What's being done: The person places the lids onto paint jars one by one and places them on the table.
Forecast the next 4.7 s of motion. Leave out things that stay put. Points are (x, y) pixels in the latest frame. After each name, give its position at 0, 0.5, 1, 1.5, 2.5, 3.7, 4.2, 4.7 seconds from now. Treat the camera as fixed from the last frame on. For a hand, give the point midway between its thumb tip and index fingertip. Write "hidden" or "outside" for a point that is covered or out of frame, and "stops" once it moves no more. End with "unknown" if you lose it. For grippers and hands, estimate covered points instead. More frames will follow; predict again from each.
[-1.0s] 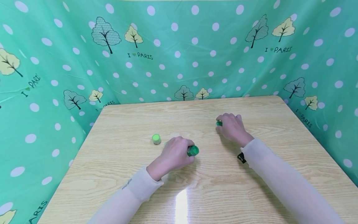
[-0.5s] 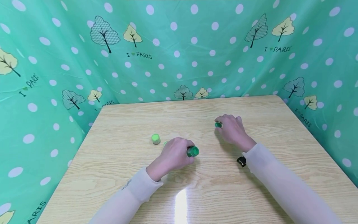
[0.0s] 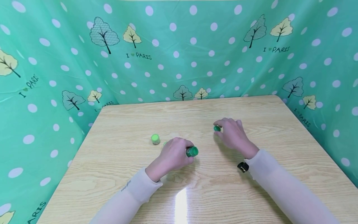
dark green jar lid: (217, 128) (215, 133) (214, 136) (213, 140) (208, 145) (202, 149) (201, 150) (199, 151)
right hand: (212, 129) (210, 134) (209, 137) (207, 141) (204, 146) (198, 151) stops

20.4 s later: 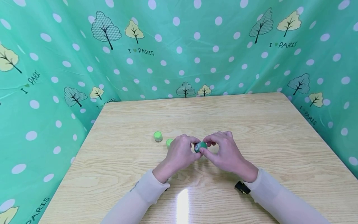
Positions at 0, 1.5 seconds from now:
dark green jar lid: (203, 146) (194, 149)

